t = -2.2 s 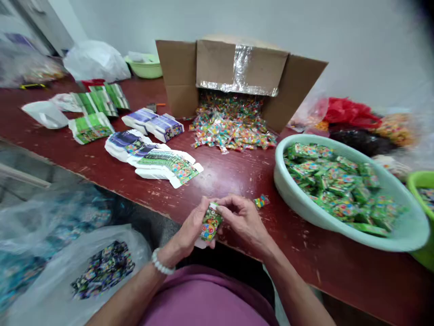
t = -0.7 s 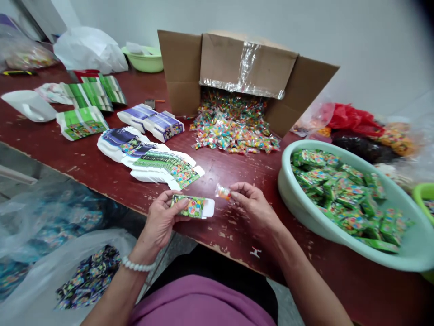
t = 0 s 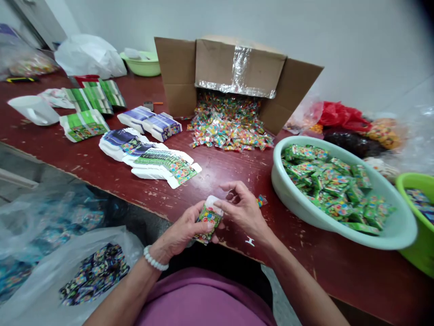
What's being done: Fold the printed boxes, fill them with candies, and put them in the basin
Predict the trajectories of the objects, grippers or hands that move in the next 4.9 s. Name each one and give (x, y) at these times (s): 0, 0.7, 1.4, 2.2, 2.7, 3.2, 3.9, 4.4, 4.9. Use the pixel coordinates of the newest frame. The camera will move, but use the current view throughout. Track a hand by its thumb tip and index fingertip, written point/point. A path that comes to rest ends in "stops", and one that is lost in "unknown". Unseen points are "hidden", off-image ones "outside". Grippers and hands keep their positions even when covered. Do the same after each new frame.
green printed candy box: hidden hidden hidden (186, 172) (203, 216) (205, 209) (205, 217) (208, 222) (202, 212)
left hand: (219, 226)/(220, 212) (202, 193)/(212, 205) (205, 195)/(213, 193) (187, 174)/(183, 172) (208, 225)/(220, 226) (219, 232)/(226, 220) (213, 226)/(219, 234) (221, 239)/(220, 233) (217, 217)/(214, 221)
right hand: (218, 200)/(221, 188) (211, 210)/(203, 212) (195, 240)/(201, 200) (234, 185)/(235, 173) (208, 194)/(204, 192) unknown

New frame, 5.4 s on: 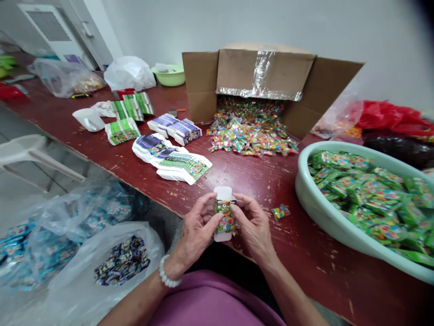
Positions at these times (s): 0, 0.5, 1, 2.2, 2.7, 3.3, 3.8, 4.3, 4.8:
green printed candy box: (224, 216) (222, 231) (221, 226) (208, 209) (201, 214) (203, 208) (216, 224) (221, 223) (224, 228)
small clear candy packet: hidden hidden hidden hidden hidden (230, 193) (221, 216) hidden hidden
small bluish candy packet: hidden hidden hidden hidden (233, 163) (232, 173) stops
left hand: (226, 216)/(218, 197) (225, 213)/(220, 206) (221, 202)/(234, 208) (212, 197)/(211, 196) (203, 207)/(200, 196) (208, 211)/(198, 208) (225, 233)/(228, 217) (227, 236)/(230, 223) (233, 242)/(237, 226)
right hand: (232, 206)/(233, 197) (230, 213)/(229, 212) (227, 212)/(228, 213) (230, 158)/(233, 149) (235, 167)/(235, 161) (233, 191)/(227, 193) (227, 213)/(225, 217) (230, 213)/(226, 215) (233, 215)/(230, 218)

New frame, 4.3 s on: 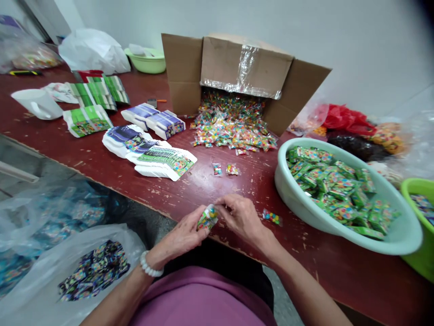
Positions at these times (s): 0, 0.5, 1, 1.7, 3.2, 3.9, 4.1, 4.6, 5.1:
green printed candy box: (207, 218) (211, 223) (214, 224) (253, 257) (304, 228) hidden hidden hidden hidden
green printed candy box: hidden hidden hidden hidden hidden hidden (186, 163) (195, 179) (203, 222)
green printed candy box: hidden hidden hidden hidden hidden hidden hidden (186, 190) (204, 191)
left hand: (213, 230)/(217, 218) (219, 236)/(223, 220) (226, 233)/(227, 216) (270, 231)/(256, 219) (265, 189)/(257, 188) unknown
right hand: (216, 208)/(213, 210) (220, 210)/(216, 212) (225, 212)/(221, 215) (267, 237)/(261, 228) (291, 238)/(314, 207) (266, 216)/(264, 203) (235, 212)/(229, 204) (211, 188)/(210, 178) (210, 193)/(206, 183)

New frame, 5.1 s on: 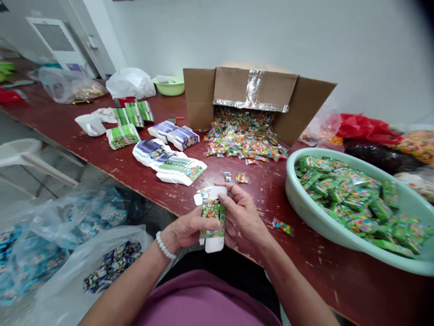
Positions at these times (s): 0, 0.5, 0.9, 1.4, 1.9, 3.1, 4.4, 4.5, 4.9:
green printed candy box: (213, 219) (219, 211) (221, 217) (227, 226) (230, 227) (225, 234) (216, 230) (214, 228) (207, 267)
left hand: (222, 223)/(234, 212) (231, 222)/(238, 208) (226, 222)/(231, 239) (238, 259)/(241, 240) (241, 256)/(238, 243) (226, 221)/(228, 218) (217, 205)/(228, 209) (217, 205)/(225, 208) (212, 265)/(210, 251)
right hand: (219, 194)/(216, 186) (220, 209)/(227, 188) (227, 219)/(226, 215) (231, 230)/(228, 236) (234, 237)/(232, 238) (234, 217)/(232, 218) (225, 222)/(218, 219) (225, 209)/(219, 208) (238, 175)/(241, 170)

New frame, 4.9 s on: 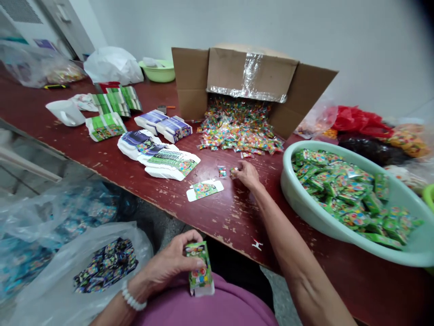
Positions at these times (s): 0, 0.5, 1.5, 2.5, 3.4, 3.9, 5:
green printed candy box: (199, 268) (190, 236) (210, 231) (207, 237) (208, 227) hidden hidden
green printed candy box: (205, 189) (205, 189) (205, 189) (205, 189) (205, 189) (207, 188) (210, 222)
small orange candy packet: (235, 173) (232, 181) (220, 210) hidden hidden hidden hidden
left hand: (205, 266)/(203, 250) (197, 241)/(197, 232) (217, 235)/(219, 220) (209, 204)/(224, 209) (210, 205)/(220, 201) (201, 192)/(194, 180) (219, 253)/(223, 247)
right hand: (232, 169)/(236, 163) (235, 175)/(239, 178) (228, 210)/(230, 213) (218, 223)/(213, 224) (202, 250)/(209, 208) (298, 187)/(342, 157) (209, 223)/(219, 189)

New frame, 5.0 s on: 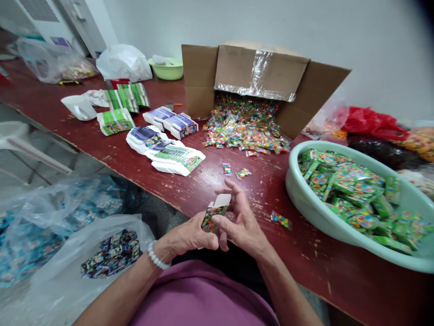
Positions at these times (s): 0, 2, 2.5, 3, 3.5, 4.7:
green printed candy box: (214, 216) (210, 213) (218, 213) (213, 226) (210, 225) (198, 234)
left hand: (223, 244)/(226, 240) (227, 225)/(225, 224) (220, 213)/(212, 192) (219, 212)/(217, 205) (211, 198)/(226, 205) (207, 226)/(205, 209)
right hand: (214, 216)/(224, 183) (218, 208)/(217, 211) (224, 203)/(227, 195) (222, 208)/(221, 206) (222, 208)/(220, 213) (242, 171)/(246, 172)

